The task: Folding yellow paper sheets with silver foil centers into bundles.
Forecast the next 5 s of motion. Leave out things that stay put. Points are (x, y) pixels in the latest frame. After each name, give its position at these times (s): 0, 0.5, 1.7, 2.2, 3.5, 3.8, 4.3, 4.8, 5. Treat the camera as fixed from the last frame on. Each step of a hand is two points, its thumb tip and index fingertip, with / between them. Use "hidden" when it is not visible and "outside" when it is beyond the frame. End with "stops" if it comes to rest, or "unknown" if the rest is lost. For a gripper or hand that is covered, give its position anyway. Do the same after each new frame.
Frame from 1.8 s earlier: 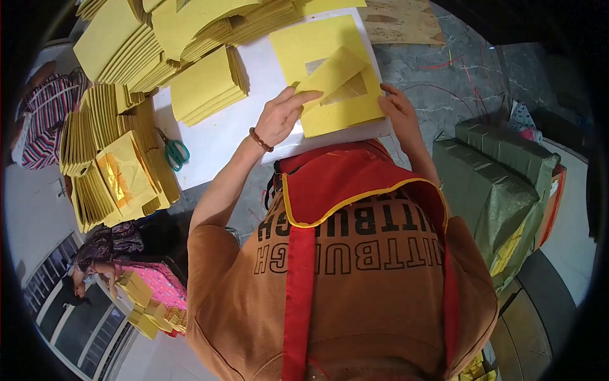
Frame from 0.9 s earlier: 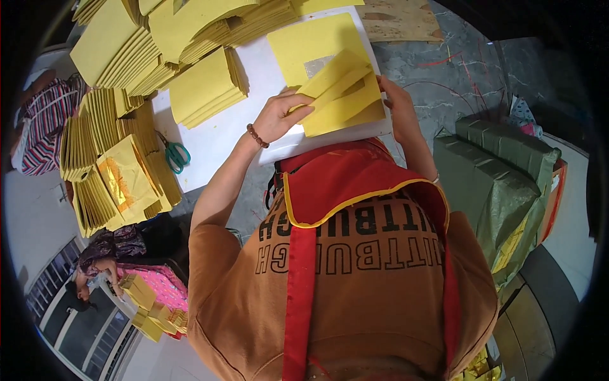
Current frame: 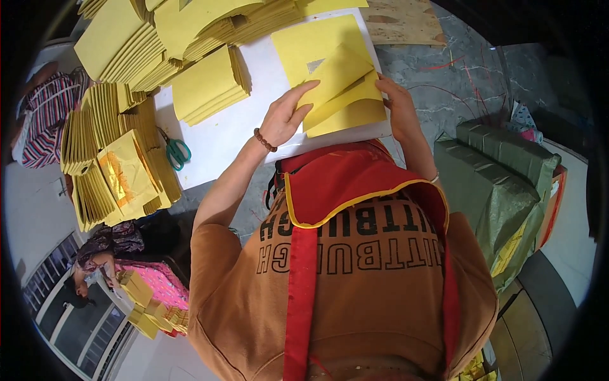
left hand: (309, 108)/(314, 83) (309, 108)/(324, 96) (309, 106)/(311, 101) (316, 115)/(327, 92) (327, 133)/(326, 105) (324, 133)/(325, 104) (310, 110)/(316, 99) (330, 129)/(328, 103) (327, 127)/(327, 104)
right hand: (380, 79)/(367, 72) (377, 76)/(368, 69) (383, 88)/(373, 82) (387, 90)/(373, 86) (384, 96)/(374, 93) (386, 95)/(375, 90) (386, 95)/(375, 92) stops

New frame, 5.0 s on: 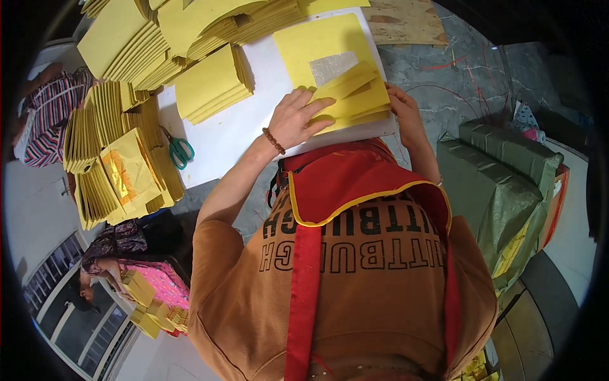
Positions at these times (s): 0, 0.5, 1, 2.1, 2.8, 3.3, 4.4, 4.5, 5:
left hand: (330, 125)/(330, 103) (316, 110)/(315, 103) (323, 113)/(332, 101) (335, 130)/(340, 102) (331, 133)/(339, 100) (319, 109)/(322, 101) (336, 131)/(341, 103) (333, 121)/(337, 103) (317, 100)/(321, 84)
right hand: (385, 93)/(378, 95) (384, 94)/(381, 98) (385, 84)/(375, 77) (380, 107)/(379, 87) (389, 98)/(382, 87) (402, 91)/(388, 85) (382, 96)/(396, 71) (384, 91)/(395, 68) (383, 100)/(382, 84)

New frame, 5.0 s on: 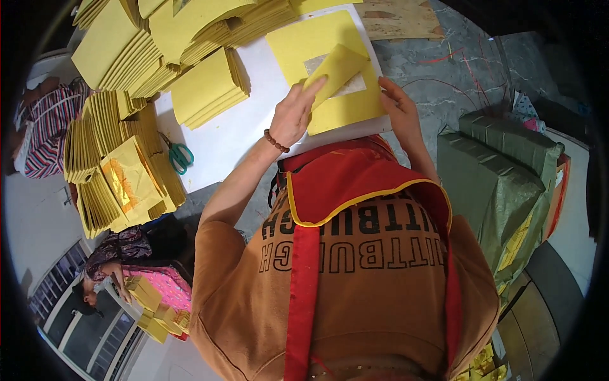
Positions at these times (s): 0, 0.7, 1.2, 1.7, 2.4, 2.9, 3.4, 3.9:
left hand: (313, 100)/(316, 83) (330, 133)/(341, 100) (328, 134)/(340, 98) (323, 118)/(325, 109) (317, 113)/(333, 103) (316, 109)/(318, 103) (329, 125)/(344, 104) (330, 129)/(341, 105)
right hand: (380, 96)/(378, 80) (382, 90)/(379, 78) (387, 88)/(382, 78) (400, 81)/(384, 77) (376, 92)/(374, 81) (391, 81)/(385, 72) (385, 88)/(380, 77) (387, 86)/(380, 78)

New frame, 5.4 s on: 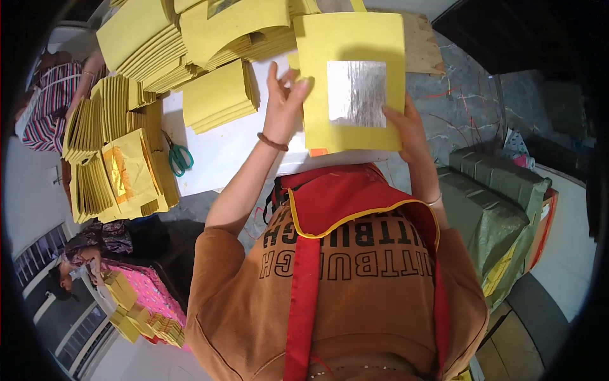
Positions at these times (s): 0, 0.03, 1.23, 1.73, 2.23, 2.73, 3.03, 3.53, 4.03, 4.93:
batch of yellow paper sheets with silver foil: (352, 84) (351, 84) (355, 96) (340, 112) (339, 128) (340, 115) (338, 108) stops
left hand: (309, 85)/(293, 66) (306, 82)/(294, 67) (299, 109)/(305, 97) (302, 121)/(313, 104) (313, 147)/(316, 132) (308, 127)/(309, 119) (305, 123)/(307, 116) (306, 122)/(305, 121) (307, 115)/(296, 101) (344, 149)/(349, 117)
right hand: (383, 108)/(382, 89) (383, 110)/(383, 91) (379, 92)/(371, 86) (365, 101)/(356, 97) (383, 141)/(369, 126) (370, 131)/(366, 128) (369, 129)/(367, 125) (369, 123)/(369, 111) (367, 121)/(368, 107) (362, 124)/(372, 107)

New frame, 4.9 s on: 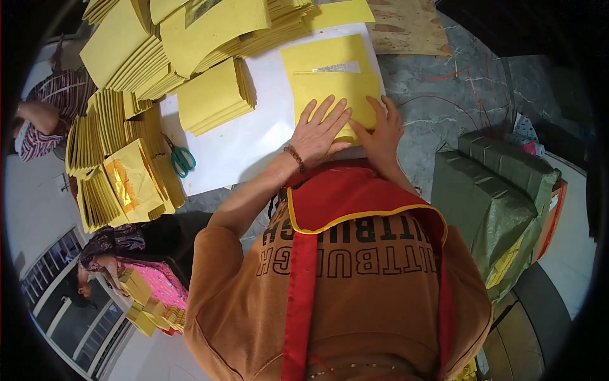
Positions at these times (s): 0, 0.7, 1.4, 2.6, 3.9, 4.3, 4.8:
batch of yellow paper sheets with silver foil: (337, 105) (337, 106) (203, 95) (210, 92) (205, 93) stops
stack of yellow foil sheets with orange marks: (329, 57) (329, 57) (329, 57) (329, 57) (335, 92) stops
left hand: (345, 144)/(349, 111) (330, 125)/(347, 102) (202, 103)/(206, 82) (231, 118)/(213, 89) (326, 149)/(330, 132) (322, 131)/(319, 128) (319, 123)/(319, 123)
right hand: (363, 118)/(373, 100) (376, 121)/(376, 105) (378, 117)/(387, 101) (391, 107)/(389, 95) (377, 111)/(371, 110) (384, 105)/(372, 112) (387, 103)/(372, 110)

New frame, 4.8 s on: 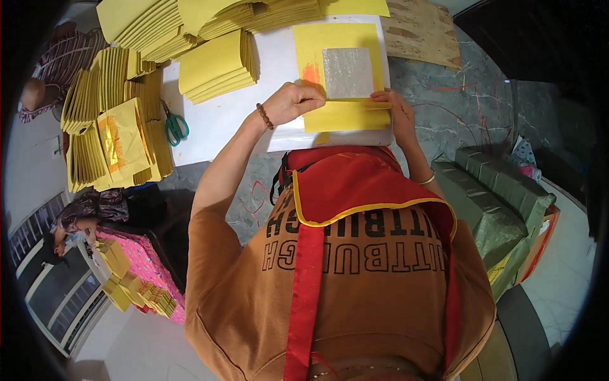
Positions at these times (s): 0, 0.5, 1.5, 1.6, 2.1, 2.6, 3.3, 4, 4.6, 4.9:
left hand: (321, 104)/(320, 105) (319, 103)/(320, 104) (317, 102)/(320, 105) (316, 102)/(320, 105) (329, 112)/(329, 105) (333, 107)/(331, 107) (336, 135)/(353, 113) (328, 117)/(335, 97) (333, 136)/(346, 106) (331, 134)/(341, 100)
right hand: (391, 95)/(376, 100) (391, 104)/(376, 98) (378, 113)/(374, 99) (378, 113)/(374, 99) (381, 114)/(374, 100) (384, 105)/(389, 88) (390, 118)/(386, 105) (387, 109)/(382, 96) (384, 109)/(383, 89) (382, 105)/(385, 82)

